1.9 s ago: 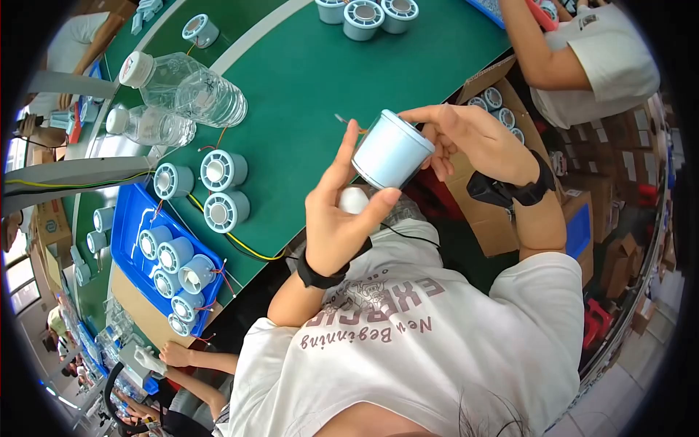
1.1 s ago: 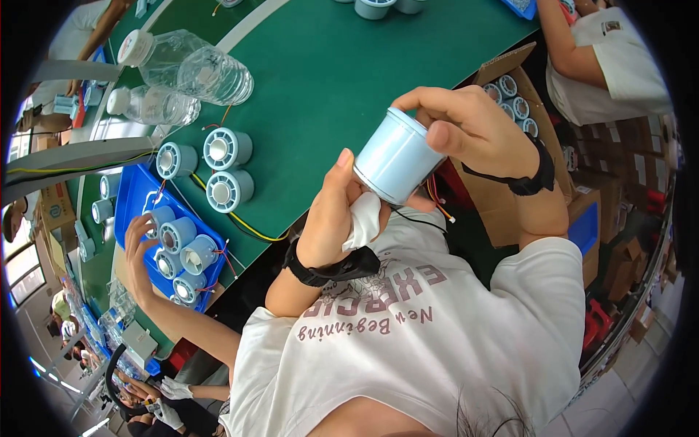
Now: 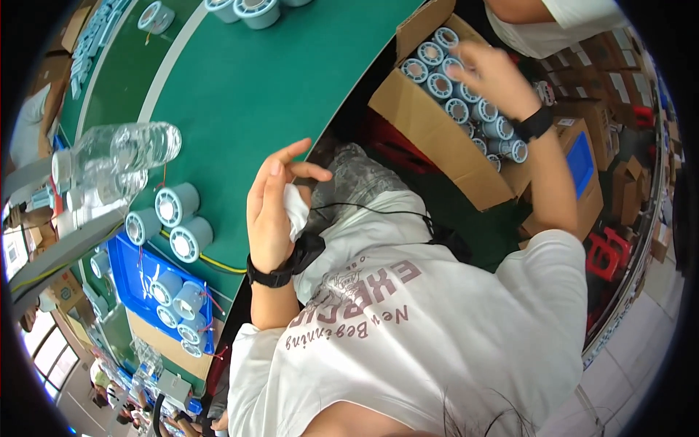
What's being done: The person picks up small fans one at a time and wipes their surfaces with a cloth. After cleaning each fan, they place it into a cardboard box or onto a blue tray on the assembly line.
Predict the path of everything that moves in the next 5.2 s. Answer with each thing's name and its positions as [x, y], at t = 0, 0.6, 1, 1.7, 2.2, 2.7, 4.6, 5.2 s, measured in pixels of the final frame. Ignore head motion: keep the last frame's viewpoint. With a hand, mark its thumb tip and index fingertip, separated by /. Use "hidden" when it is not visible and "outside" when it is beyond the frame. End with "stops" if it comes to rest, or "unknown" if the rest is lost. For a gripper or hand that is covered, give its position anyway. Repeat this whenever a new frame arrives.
light blue cylindrical fan: [155, 17] [155, 17] outside [315, 185] [337, 211] [256, 180] [209, 205] [209, 205]
white wiping cloth: [295, 210] hidden hidden [304, 262] [302, 254] [260, 261] hidden hidden
left hand: [272, 159]/[306, 143] [294, 223]/[312, 199] [288, 212]/[305, 189] [260, 218]/[317, 183] [367, 278]/[297, 204] [283, 234]/[224, 216] [481, 265]/[494, 256] [450, 264]/[447, 251]
right hand: [450, 77]/[451, 47] outside [186, 2]/outside [334, 217]/[267, 135] [380, 237]/[321, 143] [274, 200]/[239, 148] unknown

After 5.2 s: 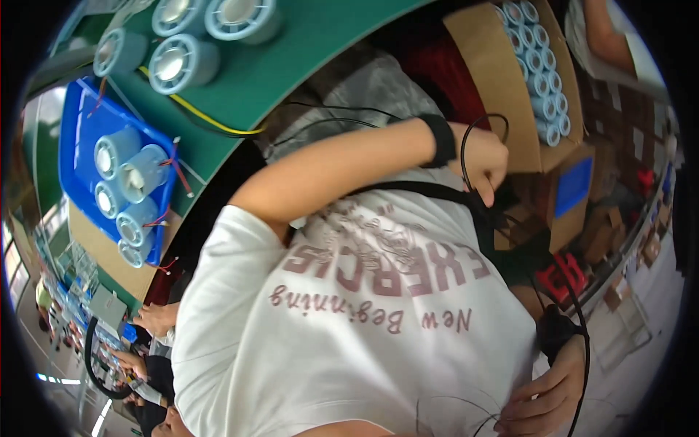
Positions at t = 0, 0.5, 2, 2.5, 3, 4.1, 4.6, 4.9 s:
left hand: [489, 209]/[482, 196] [331, 433]/outside [459, 187]/[476, 189] [424, 116]/[440, 95] [387, 102]/[406, 74] [505, 96]/outside [405, 47]/outside [393, 58]/[377, 38]
right hand: [525, 420]/outside [605, 389]/[609, 387] unknown

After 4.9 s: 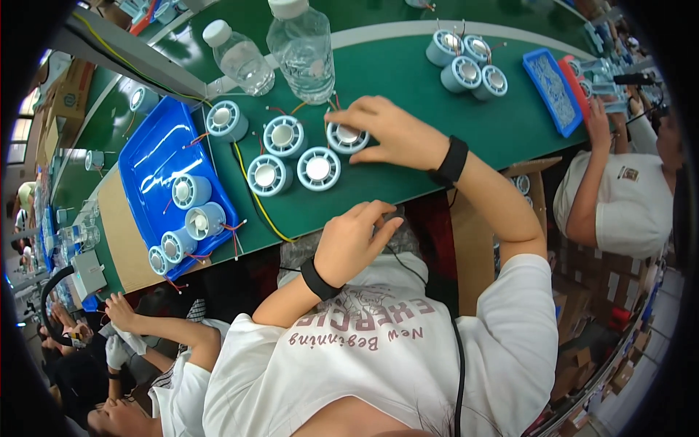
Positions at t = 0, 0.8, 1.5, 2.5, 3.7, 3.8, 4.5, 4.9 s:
light blue cylindrical fan: hidden outside [459, 201] [445, 220] [455, 248] [459, 248] [514, 250] hidden
white wiping cloth: hidden hidden [412, 252] [398, 248] hidden hidden hidden hidden
left hand: [394, 224]/[389, 208] [401, 196]/[401, 188] [421, 215]/[446, 195] [444, 270]/[419, 197] [440, 259]/[466, 229] [445, 258]/[469, 229] [443, 234]/[456, 217] [424, 237]/[436, 224]
right hand: [358, 152]/[333, 115] [436, 6]/outside [488, 245]/[455, 152] [468, 250]/[464, 179] [450, 268]/[474, 231] [460, 268]/[484, 233] [503, 257]/[511, 227] [472, 32]/outside

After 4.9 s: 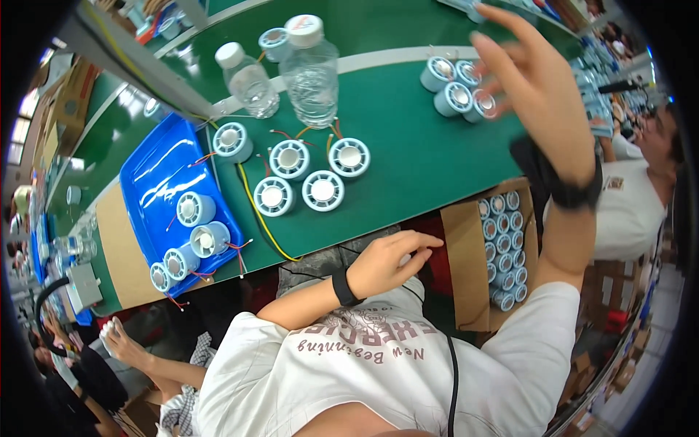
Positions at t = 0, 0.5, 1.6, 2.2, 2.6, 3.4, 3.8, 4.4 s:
light blue cylindrical fan: [275, 45] [299, 43] [469, 221] [459, 232] [455, 234] [454, 259] [433, 229] [406, 235]
white wiping cloth: hidden hidden [408, 243] [407, 250] [403, 269] [415, 264] [418, 263] [414, 237]
left hand: [425, 255]/[437, 243] [369, 282]/[381, 268] [446, 259]/[441, 205] [444, 264]/[432, 216] [417, 209]/[455, 243] [450, 257]/[453, 248] [422, 219]/[442, 226] [410, 222]/[418, 230]
right hand: [475, 67]/[471, 24] [322, 38]/[279, 32] [501, 232]/[475, 185] [482, 203]/[474, 223] [497, 265]/[468, 191] [487, 286]/[459, 218] [423, 264]/[425, 250] [419, 240]/[422, 232]

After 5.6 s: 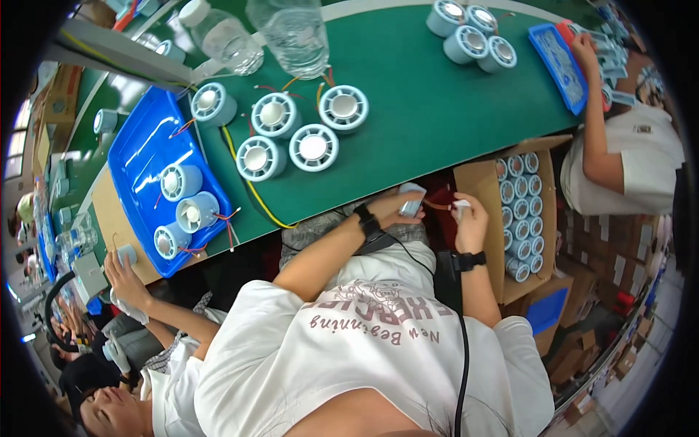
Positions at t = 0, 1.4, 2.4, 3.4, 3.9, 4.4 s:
light blue cylindrical fan: [411, 200] [344, 67] stops
light blue cylindrical fan: hidden outside [470, 74] [513, 191] [494, 185] [491, 193]
white wiping cloth: [462, 208] hidden [515, 99] [541, 200] [495, 237] [543, 166]
small clear plastic dish: hidden [138, 162] [149, 171] stops
left hand: [422, 194]/[422, 195] [145, 159]/[123, 157] [400, 158]/[406, 122] [463, 228]/[474, 168] [456, 232]/[451, 155] [458, 239]/[454, 168]
right hand: [456, 202]/[449, 195] [344, 72]/[361, 51] [475, 99]/[439, 45] [550, 207]/[501, 151] [511, 257]/[520, 257] [554, 143]/[539, 131]

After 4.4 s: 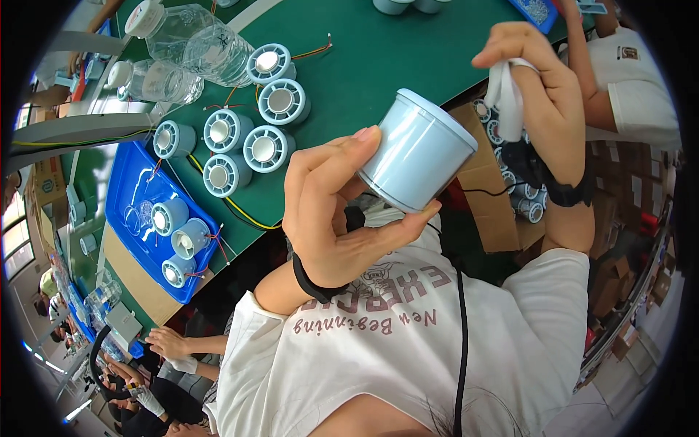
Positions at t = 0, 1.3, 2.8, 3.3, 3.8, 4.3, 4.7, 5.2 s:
light blue cylindrical fan: [416, 151] [536, 189] hidden hidden hidden hidden hidden [524, 187]
light blue cylindrical fan: [164, 56] [164, 56] outside [420, 97] [436, 146] [429, 138] [497, 138] [524, 210]
white wiping cloth: [506, 94] hidden hidden [459, 47] [509, 127] [503, 120] [553, 157] hidden
left hand: [425, 203]/[376, 132] [378, 174]/[406, 184] [340, 193]/[351, 170] [391, 137]/[362, 72] [418, 193]/[406, 114] [415, 201]/[405, 117] [407, 165]/[411, 117] [423, 144]/[414, 101]
right hand: [512, 63]/[487, 55] [534, 201]/[546, 179] outside [457, 118]/[383, 32] [497, 176]/[436, 100] [495, 194]/[435, 99] [525, 193]/[522, 130] [513, 230]/[519, 210]

